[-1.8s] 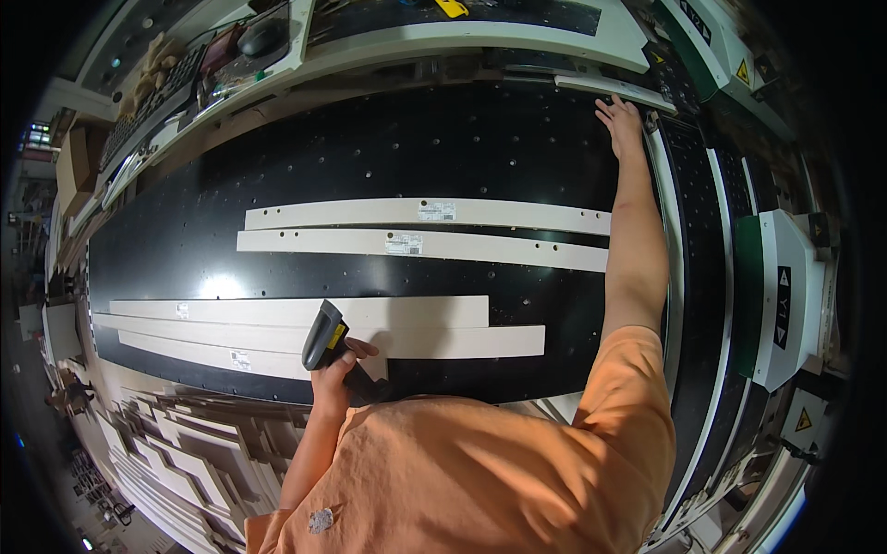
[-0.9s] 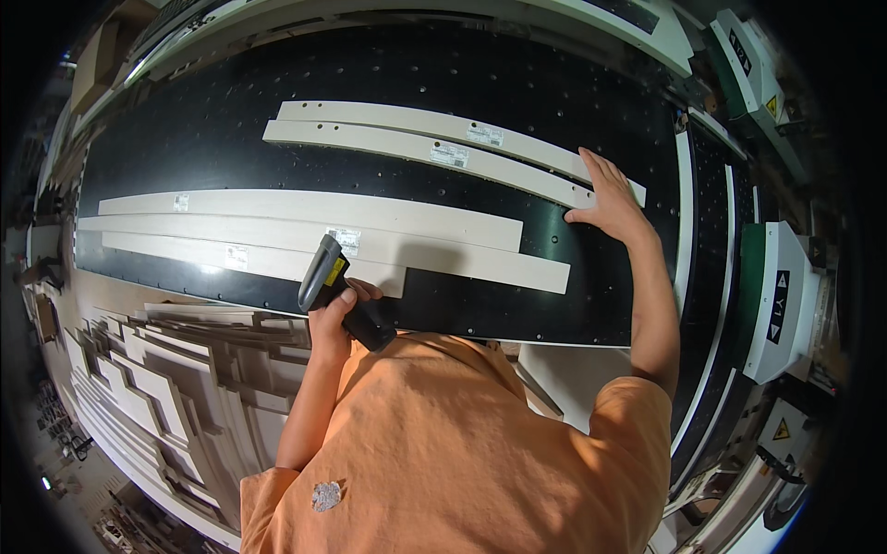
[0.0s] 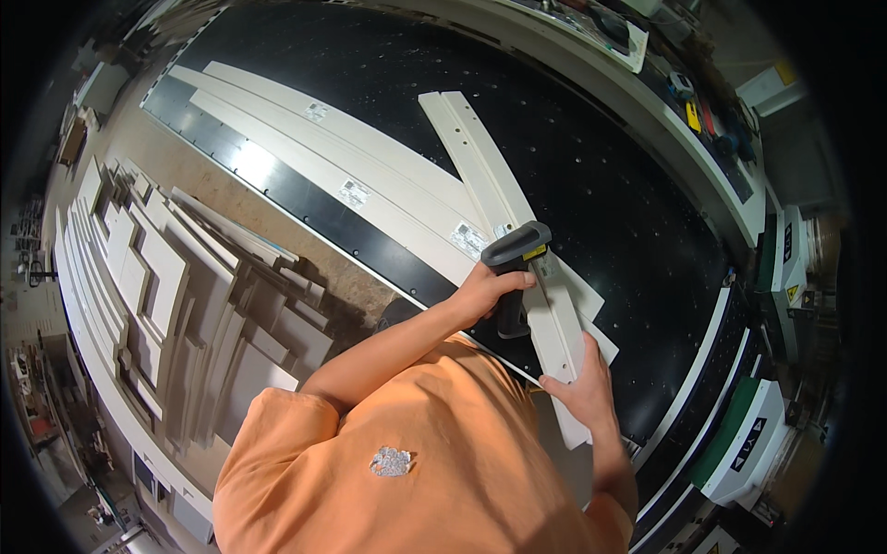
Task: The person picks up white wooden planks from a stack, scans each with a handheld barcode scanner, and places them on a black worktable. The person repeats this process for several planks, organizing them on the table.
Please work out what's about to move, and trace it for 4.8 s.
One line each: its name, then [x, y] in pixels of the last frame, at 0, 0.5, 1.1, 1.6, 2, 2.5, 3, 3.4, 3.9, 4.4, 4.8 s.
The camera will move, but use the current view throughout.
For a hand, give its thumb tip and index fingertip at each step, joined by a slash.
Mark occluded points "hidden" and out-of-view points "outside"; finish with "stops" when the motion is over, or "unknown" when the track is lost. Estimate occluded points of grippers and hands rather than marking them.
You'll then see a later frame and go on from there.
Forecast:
black handheld barcode scanner: [516, 252] [460, 249] [387, 205] [384, 202] [381, 199] [372, 195] [271, 127] [356, 171] [384, 206] [371, 214] [372, 210]
pair of white drilled planks: [513, 238] [453, 221] [412, 213] [405, 198] [407, 199] [478, 207] [483, 240] [455, 224] [419, 250] [414, 257] [398, 217]
short white drilled plank: [725, 244] [725, 244] [725, 244] [725, 244] [725, 244] [725, 244] [725, 244] [725, 244] [725, 244] [642, 213] [489, 284]
left hand: [526, 283]/[529, 270] [474, 273]/[483, 260] [408, 221]/[415, 219] [404, 218]/[405, 209] [402, 215]/[403, 204] [369, 225]/[367, 214] [271, 147]/[266, 151] [358, 189]/[370, 178] [394, 221]/[397, 214] [385, 229]/[386, 225] [385, 217]/[391, 220]
right hand: [547, 379]/[582, 331] [498, 379]/[534, 338] [495, 265]/[512, 224] [589, 30]/[603, 16] [569, 21]/[604, 8] [493, 307]/[510, 278] [501, 343]/[519, 310] [475, 331]/[493, 303] [654, 203]/[663, 193] [648, 234]/[651, 208] [482, 317]/[482, 283]

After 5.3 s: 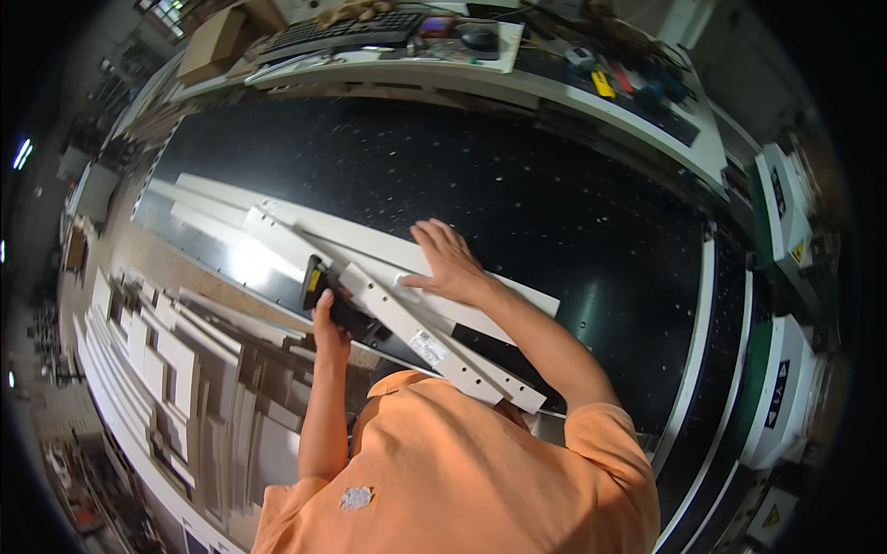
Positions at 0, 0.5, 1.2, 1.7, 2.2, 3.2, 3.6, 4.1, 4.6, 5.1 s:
black handheld barcode scanner: [317, 285] [304, 290] [300, 295] [301, 292] [319, 295] [288, 358] outside outside outside outside
pair of white drilled planks: [346, 288] [382, 318] [369, 317] [373, 314] [361, 306] [317, 354] outside outside outside outside
short white drilled plank: [419, 339] [409, 346] [398, 342] [399, 340] [421, 335] [380, 378] [336, 550] outside outside outside
long white labelled plank: [367, 241] [474, 174] [512, 127] [530, 130] [550, 132] hidden hidden hidden hidden hidden
left hand: [324, 292]/[339, 295] [309, 297]/[328, 292] [303, 301]/[325, 304] [303, 297]/[324, 301] [326, 303]/[337, 303] [306, 363]/[302, 348] outside outside outside outside
right hand: [407, 279]/[420, 228] [554, 202]/[561, 180] [522, 134]/[532, 118] [548, 141]/[555, 129] [573, 147]/[584, 141] [451, 403]/[446, 374] [415, 523]/[379, 518] outside outside outside

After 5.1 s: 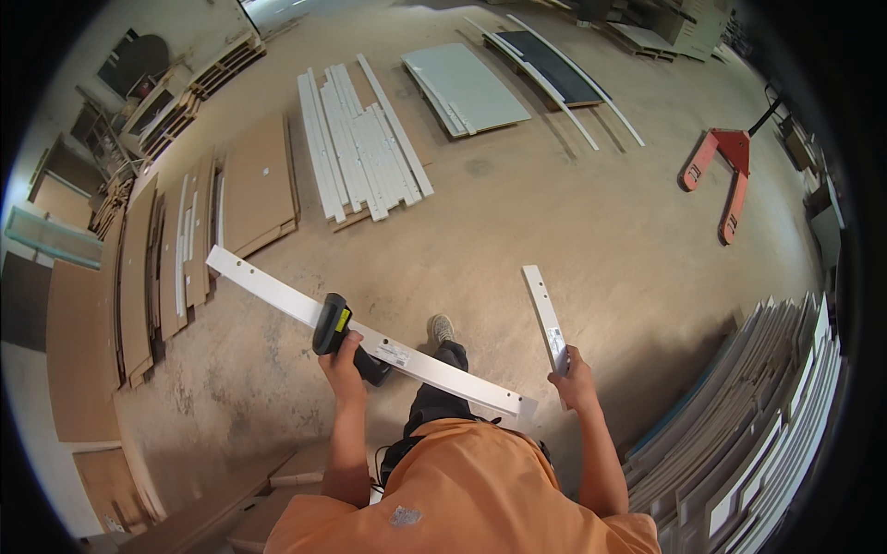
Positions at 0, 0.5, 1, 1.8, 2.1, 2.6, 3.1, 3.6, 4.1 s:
black handheld barcode scanner: [334, 327] [341, 138] [368, 117] [332, 136] [263, 200] [203, 298] [149, 333] [115, 322] [132, 330]
pair of white drilled planks: [377, 346] [370, 177] [412, 152] [377, 164] [323, 224] [256, 298] [225, 289] [205, 238] [189, 221]
short white drilled plank: [549, 327] [549, 226] [480, 120] [456, 110] [456, 110] hidden hidden hidden hidden
left hand: [354, 332]/[348, 322] [354, 139]/[347, 139] [377, 114]/[380, 128] [344, 130]/[341, 136] [270, 191]/[276, 195] [207, 286]/[221, 288] [150, 323]/[159, 329] [117, 316]/[122, 321] [136, 321]/[138, 328]
right hand: [552, 373]/[565, 353] [563, 267]/[570, 265] [498, 148]/[501, 145] [457, 101]/[432, 110] [406, 144]/[391, 145] [308, 204]/[301, 210] [233, 249]/[239, 248] [201, 249]/[211, 243] [182, 243]/[190, 238]

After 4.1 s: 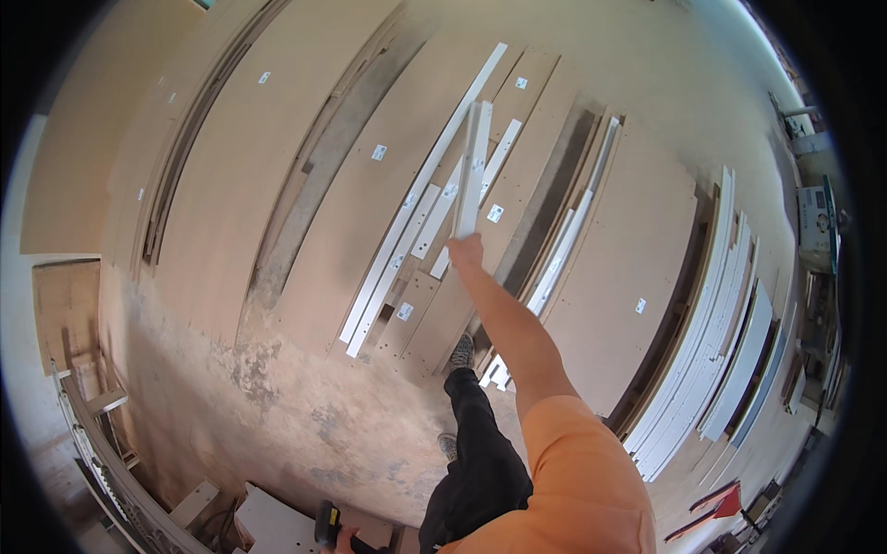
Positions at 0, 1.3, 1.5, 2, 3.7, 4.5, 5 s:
black handheld barcode scanner: [328, 525] [341, 482] [349, 477] outside outside outside outside
pair of white drilled planks: [471, 169] [450, 189] [450, 189] [450, 189] hidden hidden hidden
left hand: [359, 532]/[343, 519] [361, 490]/[357, 483] [370, 490]/[364, 481] outside outside outside outside
right hand: [450, 242]/[468, 241] [436, 247]/[446, 234] [426, 345]/[434, 332] [434, 496]/[433, 485] outside outside outside

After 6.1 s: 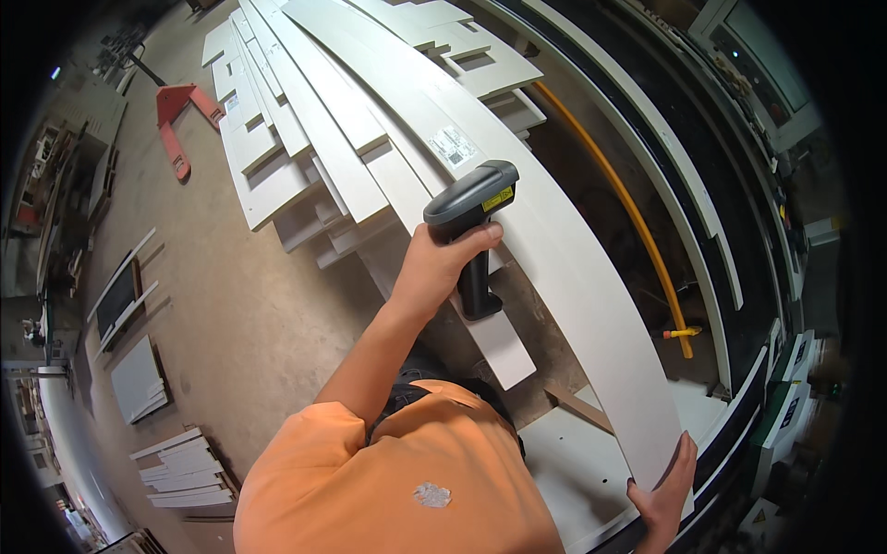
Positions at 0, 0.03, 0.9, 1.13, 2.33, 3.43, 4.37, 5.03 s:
black handheld barcode scanner: [471, 204] [474, 202] [431, 208] [412, 195] [450, 208] [192, 450] [202, 542] outside
long white labelled plank: [520, 208] [522, 212] [500, 171] [484, 158] [622, 130] [638, 106] stops
long white labelled strip: hidden hidden [474, 221] [445, 205] [762, 221] [177, 458] outside outside
left hand: [497, 231]/[491, 231] [498, 231]/[493, 233] [442, 234]/[461, 222] [427, 224]/[450, 212] [473, 240]/[466, 206] [208, 483]/[240, 464] [200, 538]/[205, 531] outside
right hand: [639, 483]/[687, 432] [639, 489]/[687, 439] [597, 537]/[650, 515] [564, 529]/[619, 504] [682, 305]/[690, 302] [456, 493]/[434, 427] [219, 474]/[213, 468] [240, 551]/[229, 539]

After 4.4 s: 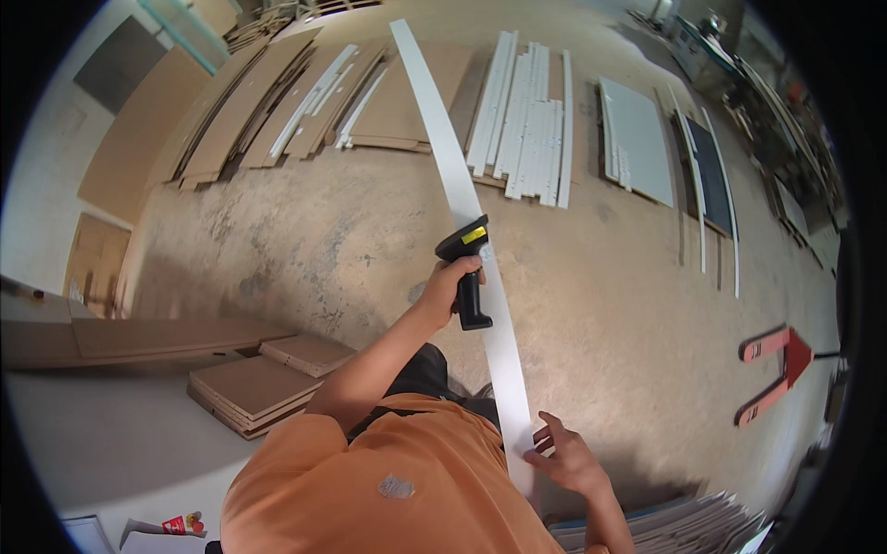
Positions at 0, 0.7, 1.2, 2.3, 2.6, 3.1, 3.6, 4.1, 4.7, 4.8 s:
black handheld barcode scanner: [464, 244] [350, 161] [238, 215] [293, 241] [339, 312] [401, 455] outside outside outside outside
long white labelled strip: [480, 252] [277, 81] [288, 43] [254, 82] hidden hidden hidden hidden hidden hidden
left hand: [474, 256]/[478, 278] [353, 161]/[359, 171] [245, 208]/[251, 216] [300, 228]/[304, 235] [335, 296]/[345, 297] [388, 441]/[397, 435] outside outside outside outside
right hand: [526, 461]/[539, 420] [409, 224]/[434, 215] [334, 121]/[349, 121] [321, 228]/[322, 228] [281, 294]/[282, 306] [191, 459]/[181, 493] unknown

